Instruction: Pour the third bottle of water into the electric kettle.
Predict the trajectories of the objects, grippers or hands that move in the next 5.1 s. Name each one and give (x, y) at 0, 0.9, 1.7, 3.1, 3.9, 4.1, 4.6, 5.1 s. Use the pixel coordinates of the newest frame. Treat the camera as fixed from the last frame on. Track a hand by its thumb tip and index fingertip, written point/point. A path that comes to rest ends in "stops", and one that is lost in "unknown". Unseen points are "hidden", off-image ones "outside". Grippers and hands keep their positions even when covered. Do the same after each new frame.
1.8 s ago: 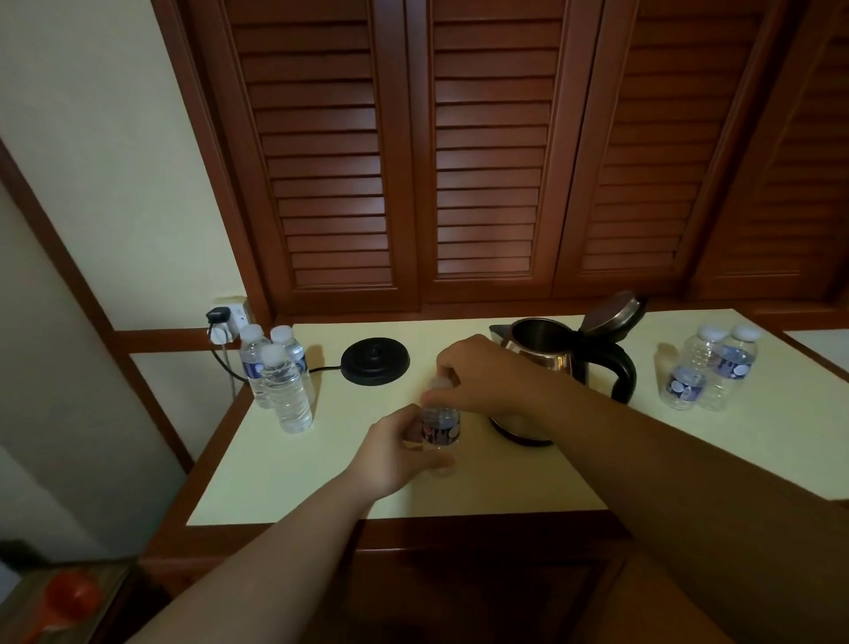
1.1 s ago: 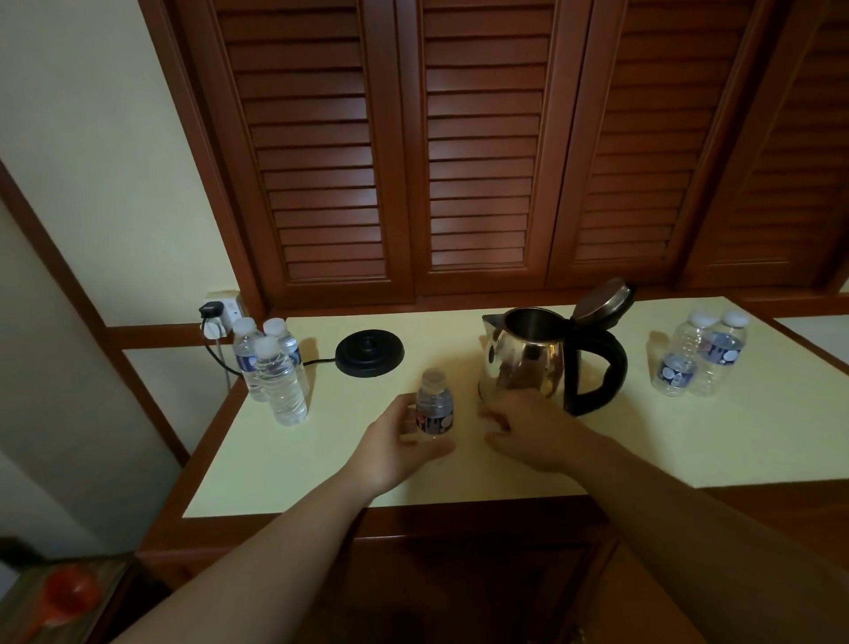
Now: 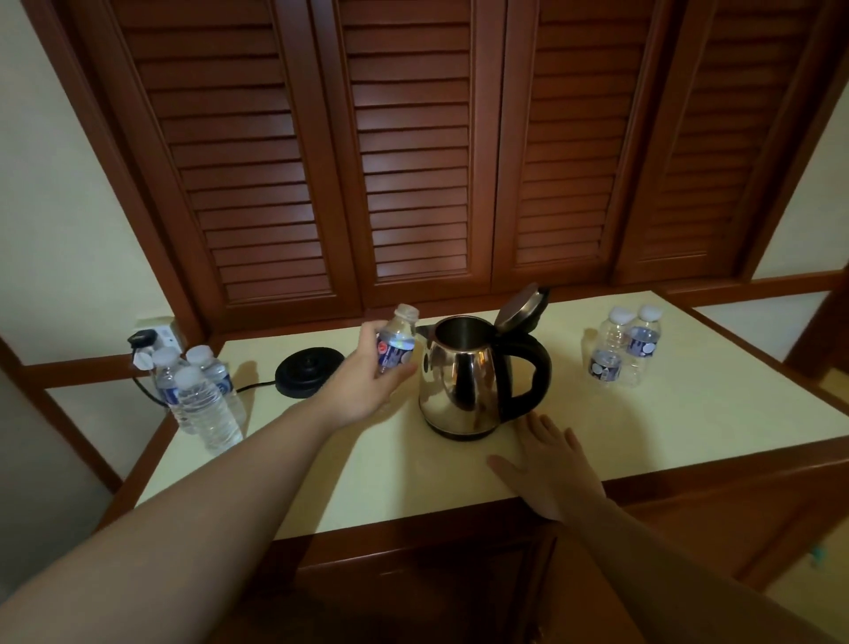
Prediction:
water bottle with red and blue label: (393, 349) (397, 319) (399, 316) (409, 293) (346, 441) (346, 448) (376, 450) (412, 453)
white bottle cap: hidden (425, 462) (425, 462) (425, 462) (422, 444) (420, 439) (418, 427) (455, 435)
left hand: (415, 360)/(395, 332) (408, 341)/(419, 288) (409, 335)/(428, 287) (417, 312)/(428, 264) (365, 459)/(361, 403) (362, 465)/(360, 409) (389, 475)/(394, 410) (426, 479)/(433, 417)
right hand: (494, 451)/(518, 406) (496, 451)/(518, 409) (496, 452)/(518, 409) (493, 454)/(516, 409) (410, 467)/(424, 455) (401, 440)/(409, 436) (417, 428)/(413, 412) (452, 429)/(456, 434)

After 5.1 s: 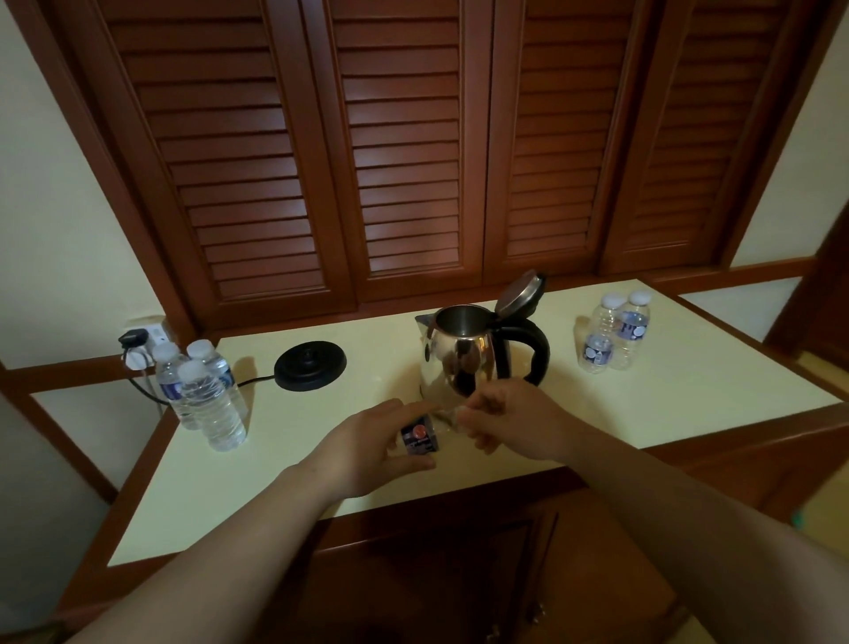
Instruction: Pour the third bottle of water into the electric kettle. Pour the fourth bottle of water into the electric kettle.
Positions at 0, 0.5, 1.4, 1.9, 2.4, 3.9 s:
water bottle with red and blue label: (417, 437) (488, 428) (651, 349) stops
clear water bottle without label: (212, 406) (212, 406) (212, 406) (212, 406) (212, 406) (348, 413)
white bottle cap: (459, 417) (531, 404) (671, 312) (668, 311) stops
left hand: (434, 459)/(438, 400) (515, 451)/(518, 387) (594, 434)/(578, 414) (590, 437)/(575, 418) (475, 450)/(469, 434) (364, 443)/(337, 436)
right hand: (457, 410)/(461, 415) (533, 401)/(533, 407) (673, 318)/(678, 319) (657, 330)/(684, 308) (503, 440)/(494, 406) (312, 376)/(343, 366)

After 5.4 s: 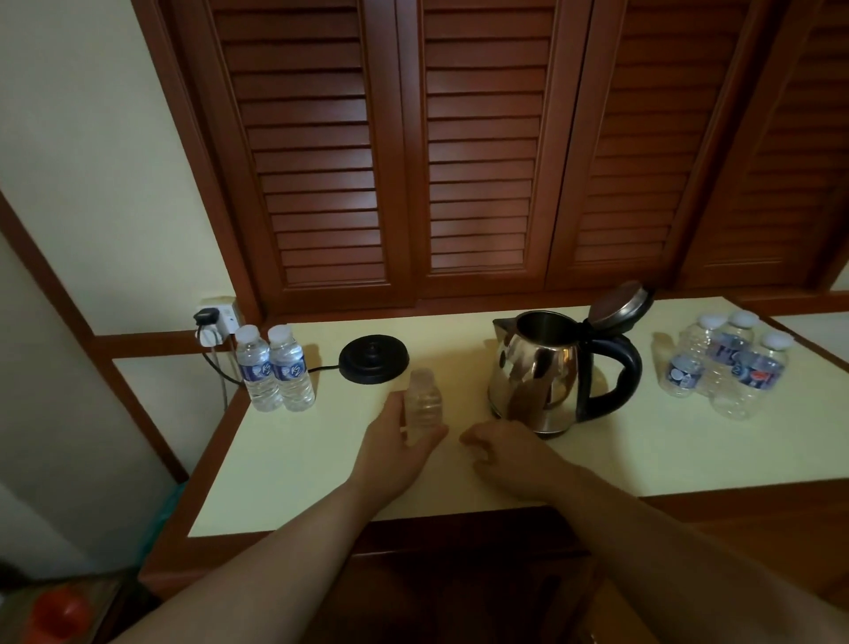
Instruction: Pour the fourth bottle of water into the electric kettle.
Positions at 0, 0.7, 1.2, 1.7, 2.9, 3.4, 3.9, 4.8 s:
clear water bottle without label: (423, 414) (454, 339) (479, 316) (476, 304) (479, 287) (500, 277) (508, 279) (392, 418)
white bottle cap: (477, 453) (477, 453) (477, 453) (477, 453) (477, 453) (477, 453) (477, 453) (468, 429)
left hand: (443, 425)/(425, 404) (479, 342)/(462, 319) (500, 335)/(490, 293) (488, 324)/(488, 279) (489, 305)/(496, 265) (501, 296)/(522, 255) (517, 302)/(516, 254) (403, 441)/(395, 398)
right hand: (477, 460)/(460, 432) (566, 455)/(580, 415) (572, 454)/(580, 409) (572, 453)/(580, 408) (574, 453)/(583, 411) (575, 453)/(583, 411) (573, 454)/(582, 415) (460, 447)/(477, 447)

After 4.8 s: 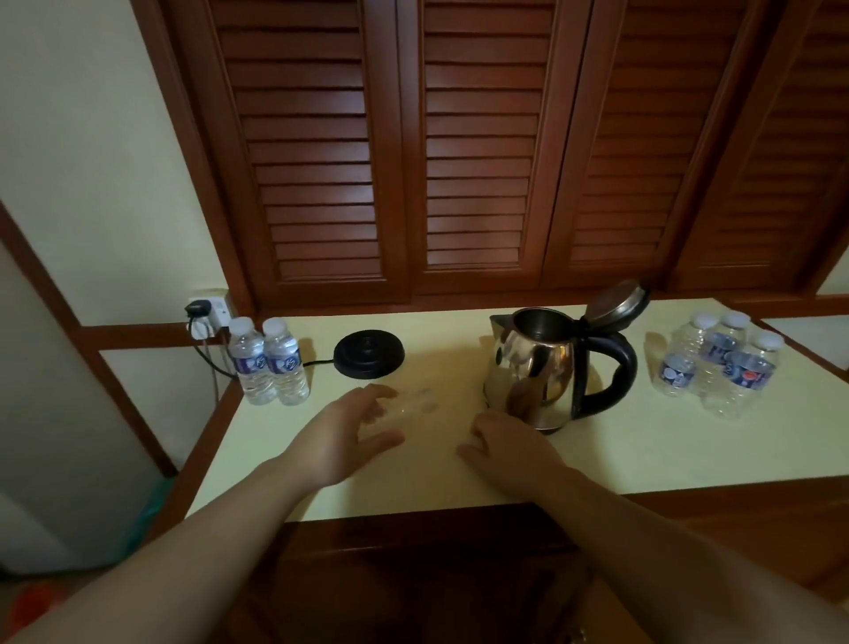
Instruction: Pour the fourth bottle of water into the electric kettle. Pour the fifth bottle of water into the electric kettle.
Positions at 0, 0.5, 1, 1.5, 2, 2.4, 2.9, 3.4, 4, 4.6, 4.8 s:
clear water bottle without label: (390, 413) (419, 425) (475, 433) (576, 434) (706, 382) (683, 377) (683, 386) (702, 373) stops
water bottle with blue label: (251, 363) (251, 363) (251, 363) (251, 363) (251, 363) (251, 363) (251, 363) (251, 363) (251, 363) (253, 363) (250, 384)
white bottle cap: (466, 424) (461, 409) (530, 424) (660, 413) (770, 347) (732, 341) (726, 337) (720, 333) stops
white bottle cap: (240, 325) (240, 325) (240, 325) (240, 325) (240, 325) (240, 325) (240, 325) (240, 325) (240, 325) (242, 325) (237, 345)
left hand: (401, 436)/(393, 392) (431, 442)/(428, 398) (500, 458)/(499, 410) (645, 465)/(622, 400) (674, 466)/(650, 441) (664, 463)/(650, 438) (662, 468)/(648, 439) (518, 473)/(507, 443) (296, 412)/(279, 399) (271, 379)/(251, 350) (273, 402)/(254, 371)
right hand: (458, 443)/(475, 443) (463, 409)/(457, 396) (529, 432)/(528, 421) (664, 415)/(665, 420) (775, 355)/(778, 353) (743, 346)/(737, 343) (716, 359)/(717, 332) (549, 450)/(547, 427) (424, 463)/(440, 421) (430, 467)/(443, 423) (434, 466)/(445, 424)

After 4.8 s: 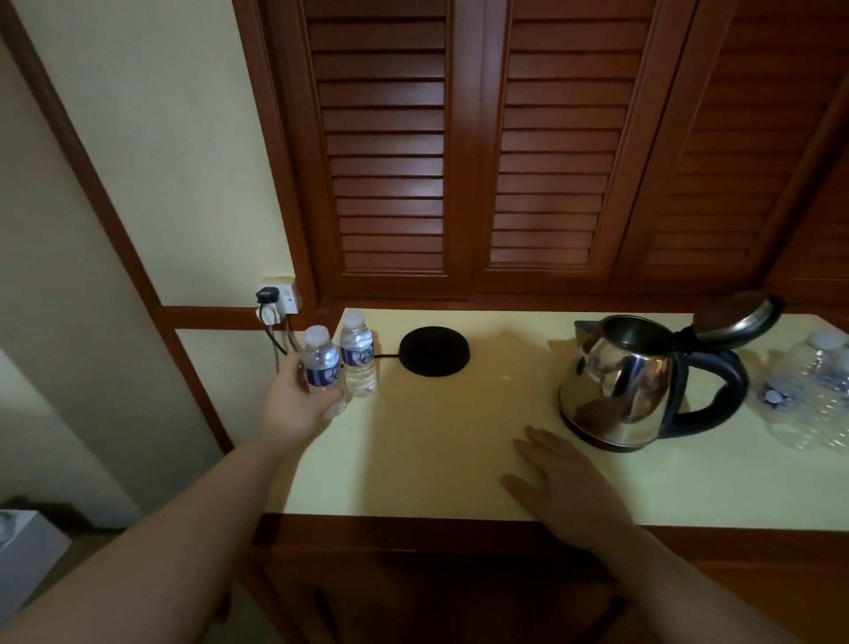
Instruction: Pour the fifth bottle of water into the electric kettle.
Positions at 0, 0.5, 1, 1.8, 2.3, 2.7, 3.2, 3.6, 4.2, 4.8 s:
water bottle with blue label: (322, 373) (434, 413) (467, 418) (469, 419) (469, 417) (477, 409) (548, 326) (565, 318) (555, 288) (556, 279)
white bottle cap: (316, 335) (439, 371) hidden hidden hidden hidden hidden hidden (531, 462) (531, 462)
left hand: (345, 394)/(328, 362) (453, 444)/(439, 420) (483, 448)/(456, 429) (483, 444)/(473, 413) (486, 448)/(469, 419) (498, 424)/(479, 399) (578, 344)/(565, 314) (591, 344)/(591, 295) (573, 313)/(591, 264) (572, 304)/(593, 256)
right hand: (507, 474)/(516, 430) (516, 472)/(519, 435) (458, 364)/(490, 368) (465, 383)/(486, 372) (532, 409)/(518, 388) (547, 465)/(547, 439) (670, 461)/(701, 437) (672, 461)/(696, 430) stops

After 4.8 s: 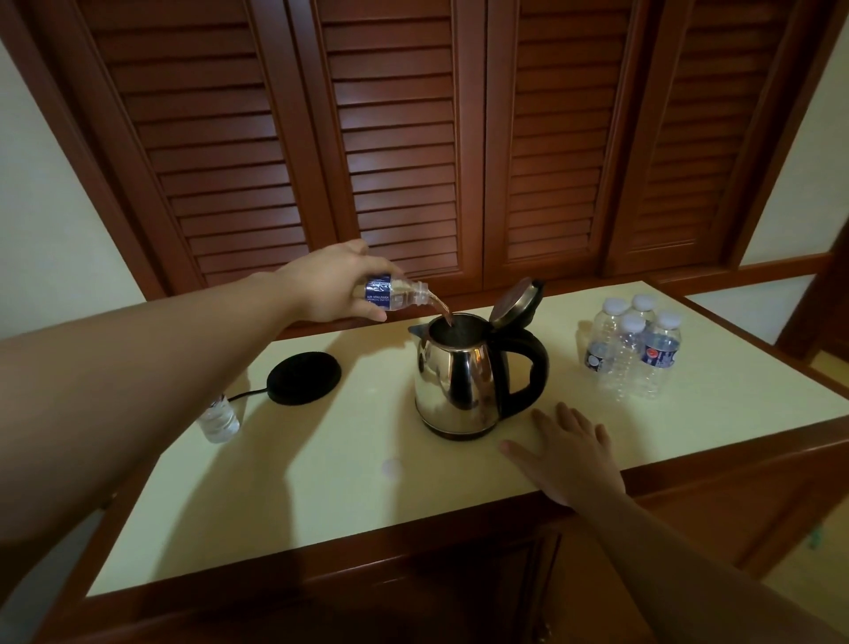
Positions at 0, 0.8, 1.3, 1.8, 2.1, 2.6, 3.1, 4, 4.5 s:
water bottle with blue label: (381, 292) (406, 289) (419, 287) (384, 313) (333, 377) (310, 442) (327, 445) (371, 447) (385, 451)
white bottle cap: (391, 469) (391, 469) (391, 469) (391, 469) (388, 459) (381, 442) (374, 423) (416, 431) (432, 437)
left hand: (386, 314)/(402, 266) (408, 312)/(430, 270) (420, 312)/(449, 275) (395, 333)/(401, 289) (356, 396)/(350, 367) (323, 467)/(323, 422) (339, 468)/(342, 421) (390, 472)/(394, 421) (408, 478)/(412, 431)
right hand: (508, 439)/(534, 406) (510, 440)/(535, 407) (509, 441)/(534, 408) (509, 439)/(535, 408) (492, 445)/(511, 437) (376, 473)/(390, 453) (368, 423)/(368, 407) (412, 427)/(420, 433) (425, 439)/(431, 435)

